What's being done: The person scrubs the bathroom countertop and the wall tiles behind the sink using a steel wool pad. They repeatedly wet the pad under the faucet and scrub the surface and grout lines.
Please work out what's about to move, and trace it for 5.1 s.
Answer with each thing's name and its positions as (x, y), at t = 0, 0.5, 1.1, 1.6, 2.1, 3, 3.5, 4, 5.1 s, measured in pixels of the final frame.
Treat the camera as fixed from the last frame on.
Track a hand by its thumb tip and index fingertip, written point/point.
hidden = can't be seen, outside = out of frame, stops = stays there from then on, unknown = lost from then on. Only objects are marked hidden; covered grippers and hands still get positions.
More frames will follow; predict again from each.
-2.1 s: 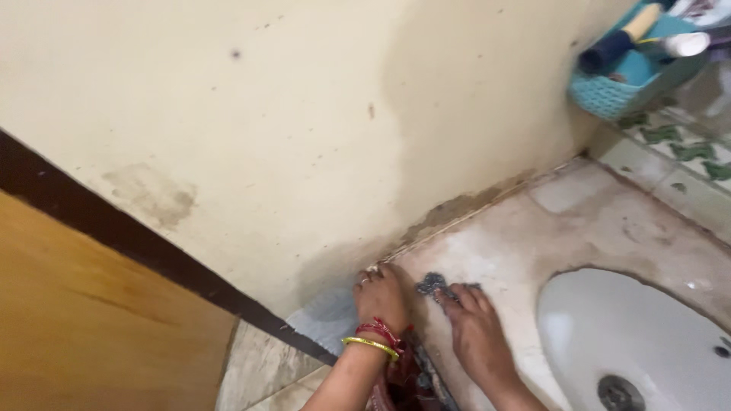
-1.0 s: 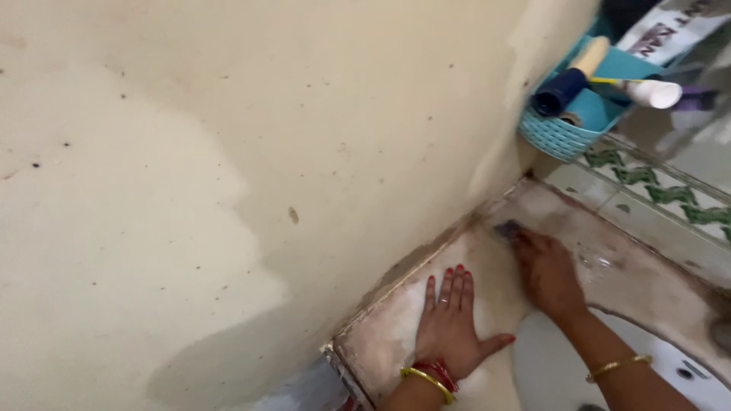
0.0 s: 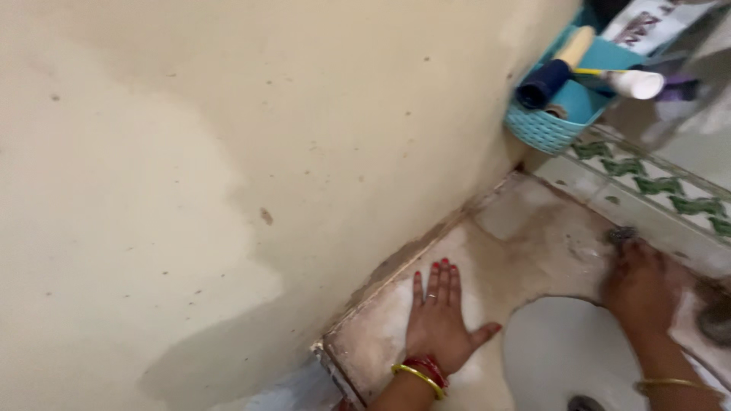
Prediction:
steel wool pad: (620, 237) (674, 292) (590, 266) (639, 253) (526, 185) (660, 298) outside (629, 230) (717, 226)
left hand: (499, 324)/(449, 265) (520, 338)/(475, 273) (544, 339)/(526, 266) (543, 333)/(526, 263) (542, 324)/(523, 256) (538, 337)/(524, 266) (534, 328)/(538, 263) (541, 319)/(539, 257) (544, 317)/(539, 255)
right hand: (615, 257)/(621, 235) (666, 315)/(665, 291) (606, 302)/(602, 271) (633, 274)/(638, 257) (544, 209)/(533, 186) (657, 326)/(654, 308) outside (634, 246)/(637, 226) (712, 222)/(730, 221)

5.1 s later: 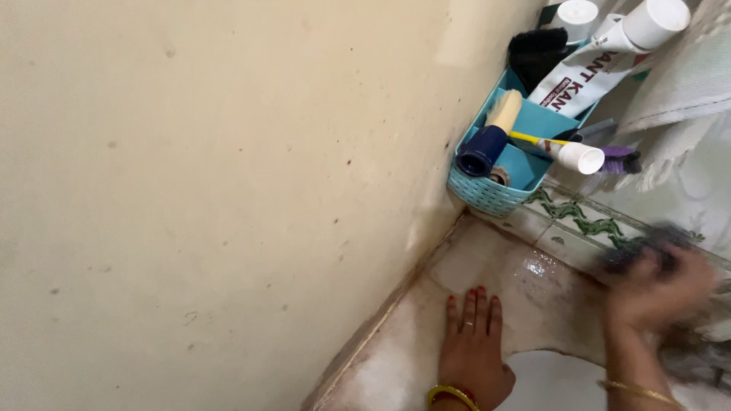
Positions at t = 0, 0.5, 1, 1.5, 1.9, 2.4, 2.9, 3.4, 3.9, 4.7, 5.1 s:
steel wool pad: (645, 250) (688, 242) (537, 202) (562, 220) (583, 234) (611, 253) (567, 240) (542, 225) (664, 299) (671, 212) (665, 229)
right hand: (640, 247)/(656, 245) (692, 249)/(713, 245) (547, 234)/(533, 204) (512, 198)/(506, 182) (479, 219)/(465, 198) (615, 280)/(623, 263) (570, 265)/(582, 245) (545, 242)/(560, 226) (658, 307)/(711, 312) (660, 226)/(681, 220) (666, 248)/(682, 232)

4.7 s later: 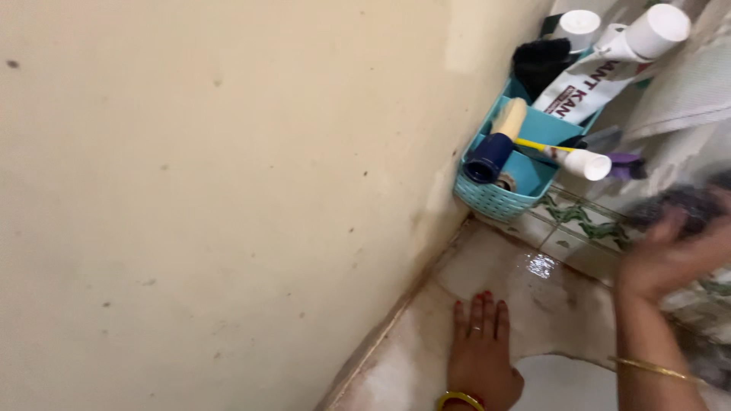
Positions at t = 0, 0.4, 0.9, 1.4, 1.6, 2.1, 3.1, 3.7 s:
steel wool pad: (678, 209) (674, 227) (631, 231) (726, 272) outside outside (670, 243) (653, 242)
left hand: (514, 372)/(498, 303) (512, 376)/(496, 305) (508, 383)/(490, 311) (510, 385)/(493, 313) (507, 387)/(491, 315) outside (682, 282)/(658, 226) (651, 251)/(627, 218)
right hand: (668, 224)/(689, 217) (675, 246)/(691, 230) (674, 259)/(640, 221) outside/(729, 269) outside outside outside outside

